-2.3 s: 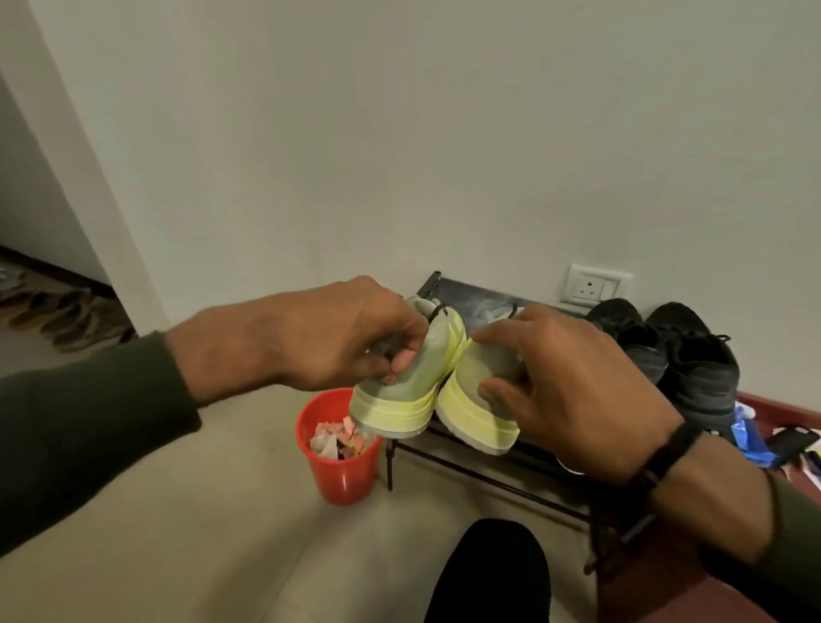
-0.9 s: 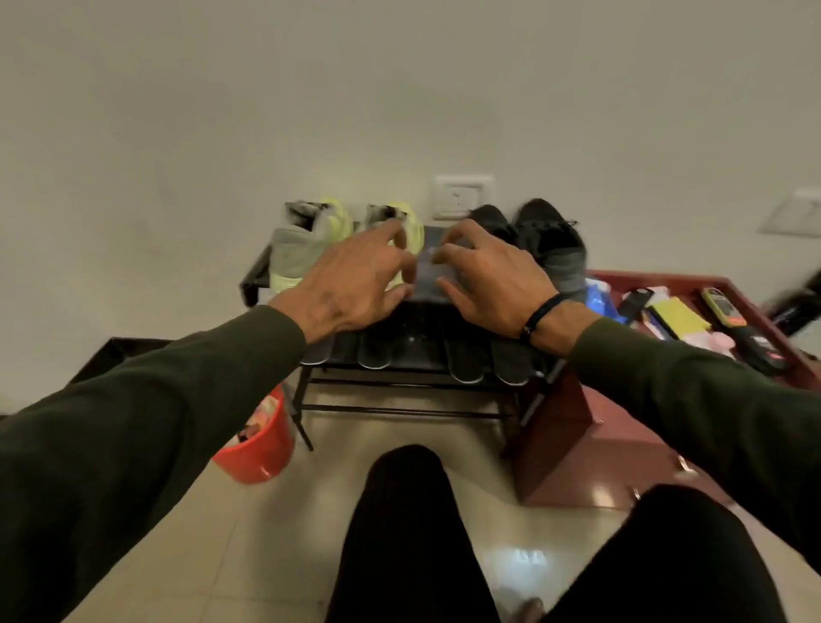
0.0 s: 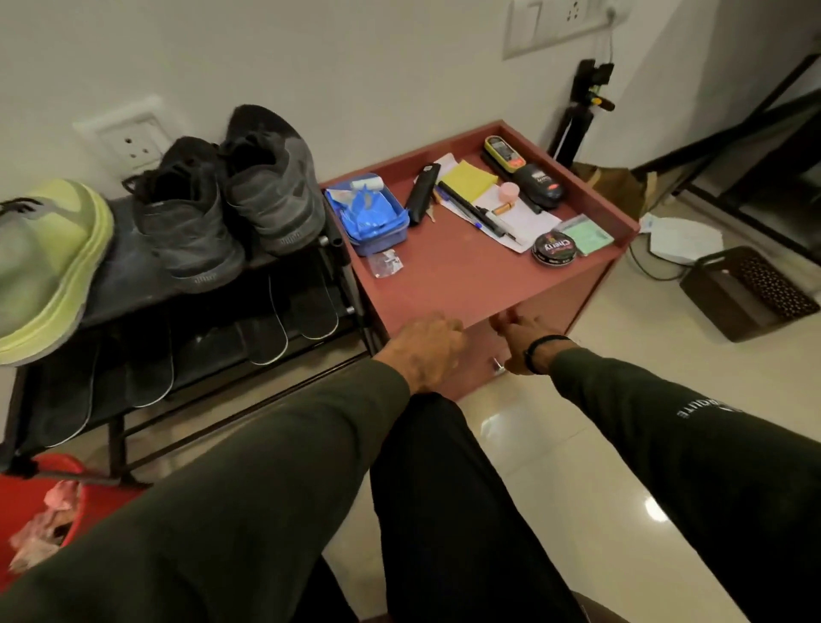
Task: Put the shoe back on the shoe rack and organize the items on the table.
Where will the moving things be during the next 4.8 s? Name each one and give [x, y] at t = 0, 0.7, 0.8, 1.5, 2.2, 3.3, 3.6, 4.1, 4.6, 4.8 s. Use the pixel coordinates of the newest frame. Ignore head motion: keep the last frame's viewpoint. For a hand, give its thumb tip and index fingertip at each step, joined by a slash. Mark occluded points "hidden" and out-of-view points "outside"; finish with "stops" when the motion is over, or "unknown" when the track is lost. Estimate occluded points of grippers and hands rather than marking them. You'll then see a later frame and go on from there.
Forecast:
red wooden drawer: [539, 312] [544, 332] [536, 344] [553, 381] [566, 423] stops
yellow Kiwi shoe shine sponge: [504, 153] [504, 153] [504, 153] [504, 153] [504, 153] [505, 163] [511, 135] [583, 221] [571, 354] [573, 345]
black shoe shine case: [539, 185] [539, 185] [539, 185] [539, 185] [539, 185] [527, 174] [525, 173] [617, 184] [592, 304] [571, 306]
left hand: [458, 356]/[464, 341] [479, 380]/[481, 368] [488, 400]/[493, 391] [580, 550]/[574, 520] [521, 306]/[521, 299] [491, 164]/[516, 144] [493, 142]/[510, 116] [541, 210]/[604, 194] [544, 350]/[587, 349] [557, 340]/[592, 335]
right hand: [503, 364]/[499, 326] [539, 393]/[536, 374] [550, 413]/[549, 394] [630, 540]/[631, 506] [582, 316]/[589, 313] [535, 185]/[546, 170] [525, 190]/[541, 163] [609, 199]/[641, 187] [591, 322]/[605, 302] [583, 310]/[584, 296]

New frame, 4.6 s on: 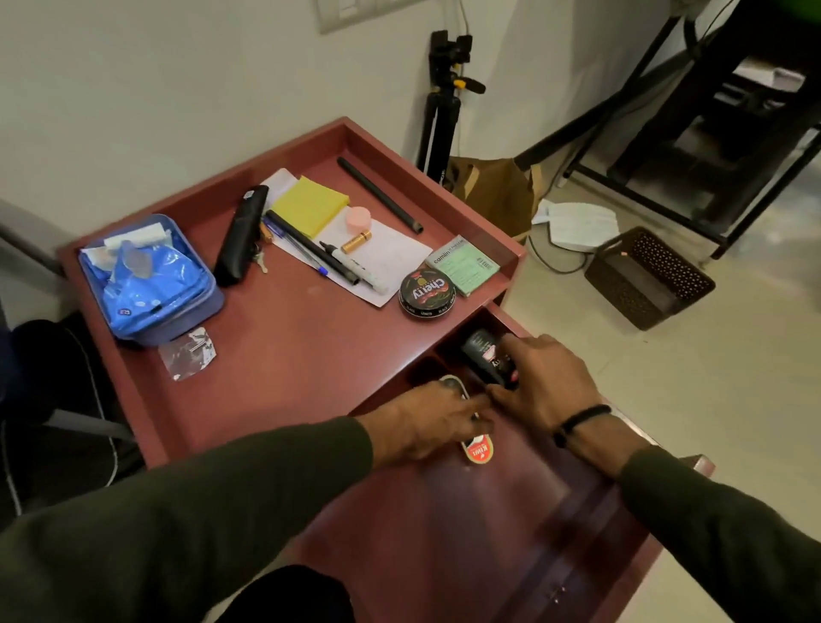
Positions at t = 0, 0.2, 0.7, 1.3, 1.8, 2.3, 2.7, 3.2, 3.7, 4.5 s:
yellow Kiwi shoe shine sponge: [471, 430] [473, 413] [454, 391] [439, 384] stops
black shoe shine case: [488, 356] [467, 355] [457, 348] [473, 361] stops
black rod: [380, 195] [380, 195] [380, 195] [364, 184] [393, 160] [538, 367] [507, 434] [524, 446] [518, 454] [518, 454]
black rod: [312, 247] [312, 247] [312, 247] [332, 258] [328, 239] [507, 470] [502, 483] [496, 486] [476, 481] [476, 481]
round Cherry shoe polish tin: [427, 293] [427, 293] [427, 293] [427, 293] [427, 293] [427, 293] [427, 293] [427, 293] [430, 292] [433, 426]
small green packet: [464, 265] [464, 265] [464, 265] [464, 265] [464, 265] [464, 265] [464, 265] [464, 265] [454, 264] [506, 390]
left hand: [437, 429]/[490, 415] [453, 410]/[495, 391] [439, 398]/[461, 361] [293, 233]/[312, 227] [291, 213]/[300, 209] [435, 444]/[482, 434] [463, 474]/[491, 455] [491, 453]/[489, 441] [451, 316]/[424, 250] [445, 448]/[439, 399]
right hand: [488, 386]/[501, 354] [479, 362]/[478, 342] [460, 354]/[465, 344] [399, 212]/[401, 210] [439, 219]/[442, 212] [584, 450]/[581, 428] [572, 445]/[566, 446] [544, 432]/[541, 427] [484, 308]/[445, 248] [527, 400]/[518, 385]

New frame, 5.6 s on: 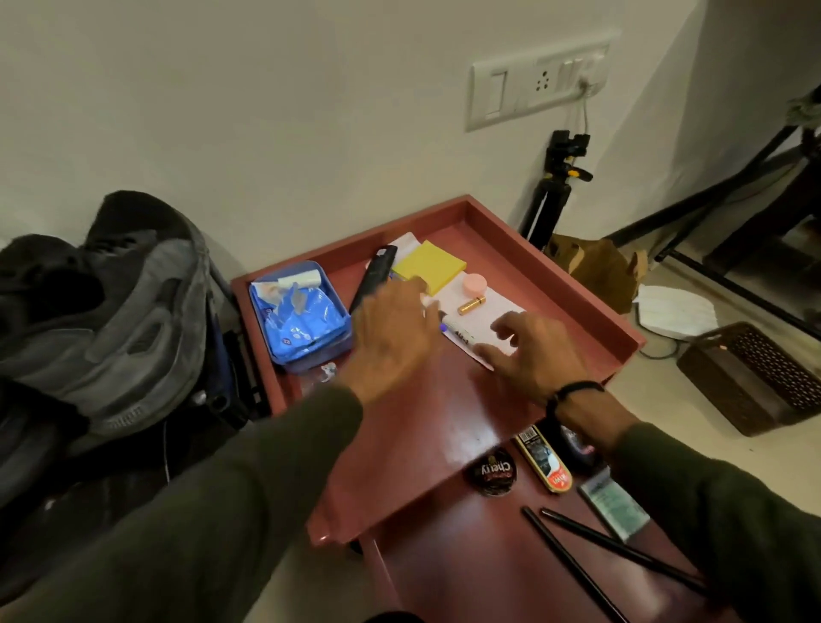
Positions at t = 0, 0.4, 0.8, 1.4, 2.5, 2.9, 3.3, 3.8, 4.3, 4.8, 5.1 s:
black remote control: [375, 275] [380, 268] [452, 330] outside [527, 612] stops
white marker with black tip: [463, 334] [469, 326] [528, 379] [561, 574] [561, 607] stops
blue ballpoint pen: [439, 322] [439, 322] [439, 322] [439, 322] [430, 319] [463, 318] [494, 525] [454, 553] stops
small round pink container: [475, 285] [475, 285] [475, 285] [475, 285] [466, 293] [492, 294] [567, 436] [531, 476] [505, 504] stops
gold battery: [471, 304] [471, 304] [471, 304] [471, 304] [468, 309] [485, 306] [543, 447] [492, 532] stops
gold battery: [387, 285] [387, 285] [387, 285] [387, 285] [387, 285] [387, 285] [387, 285] [387, 285] [387, 285] [403, 310] [415, 328]
left hand: [432, 295]/[424, 296] [383, 292]/[372, 279] [467, 339]/[450, 348] outside/[520, 603] [420, 310]/[440, 305] [426, 316]/[459, 308] [470, 532]/[503, 548] [448, 568]/[480, 565] [521, 456]/[496, 464] [384, 292]/[377, 282] [415, 286]/[399, 275]
right hand: [476, 347]/[492, 331] [485, 340]/[483, 326] [532, 414]/[538, 395] [587, 604]/[590, 601] [479, 309]/[460, 297] [484, 309]/[480, 298] [547, 458]/[548, 448] [507, 533]/[491, 516] [514, 459]/[511, 444] [425, 294]/[445, 263] [420, 289]/[441, 267]

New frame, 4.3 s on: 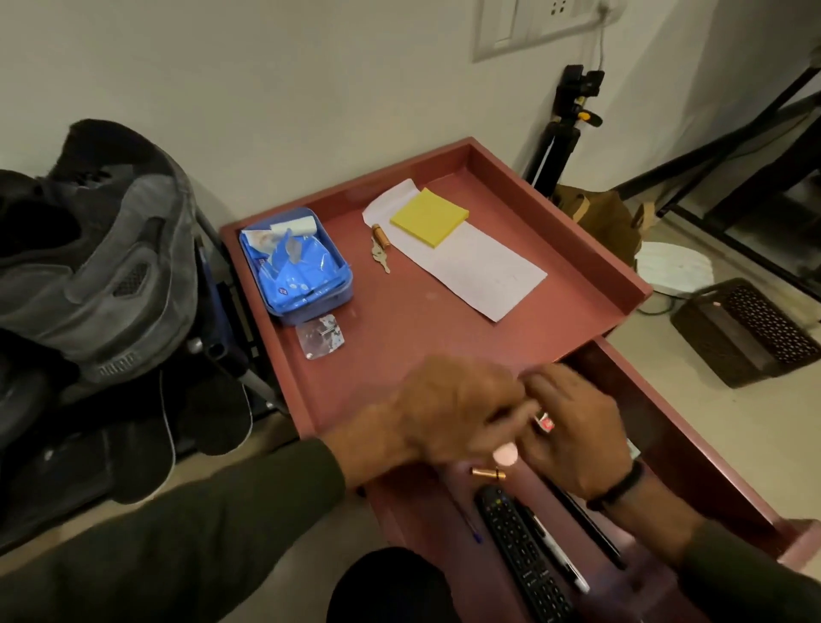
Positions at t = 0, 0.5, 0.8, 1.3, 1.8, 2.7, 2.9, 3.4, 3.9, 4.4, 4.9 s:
gold battery: [381, 236] [401, 263] [415, 282] [443, 319] [479, 508] [417, 522] stops
yellow sticky note pad: [428, 217] [428, 217] [424, 216] [471, 255] [563, 451] [482, 590] stops
white folded paper: [458, 254] [458, 254] [458, 254] [458, 254] [458, 254] [458, 254] [465, 258] [586, 343] [744, 471] [669, 505] [625, 503]
small silver key: [380, 257] [380, 257] [380, 257] [380, 257] [380, 257] [380, 257] [380, 251] [437, 299] [440, 312] [477, 403] [519, 505]
left hand: [527, 404]/[501, 412] [383, 242]/[375, 232] [416, 236]/[398, 224] [453, 331]/[441, 302] [489, 532]/[492, 496] [451, 294]/[447, 302] [414, 283]/[402, 258] [435, 292]/[419, 292] [429, 308]/[426, 312] [526, 516]/[545, 530] [399, 366]/[344, 331]
right hand: [518, 408]/[514, 393] [426, 244]/[447, 212] [420, 240]/[442, 216] [458, 287]/[482, 261] [567, 501]/[581, 466] [531, 327]/[550, 350] [498, 289]/[529, 303] [617, 415]/[624, 399] [735, 548]/[741, 522] [667, 526]/[685, 518] [610, 509]/[684, 503]

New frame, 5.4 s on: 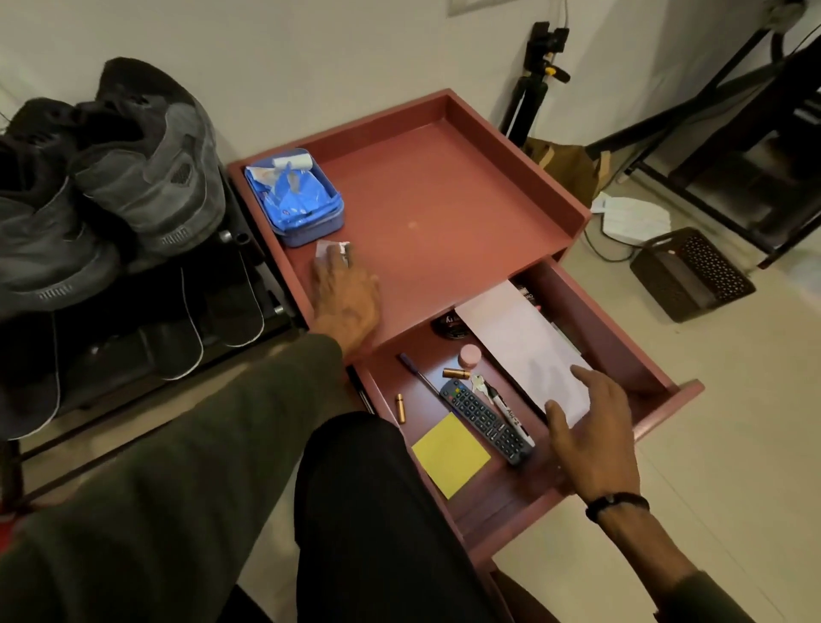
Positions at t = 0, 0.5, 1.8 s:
red wooden drawer: [513, 398] [513, 398] [498, 351]
small clear plastic pouch: [332, 254] [396, 276] hidden
left hand: [370, 275]/[352, 255] [398, 282]/[399, 283] [466, 418]/[474, 341]
right hand: [550, 407]/[572, 373] [578, 452]/[591, 441] [492, 386]/[507, 386]

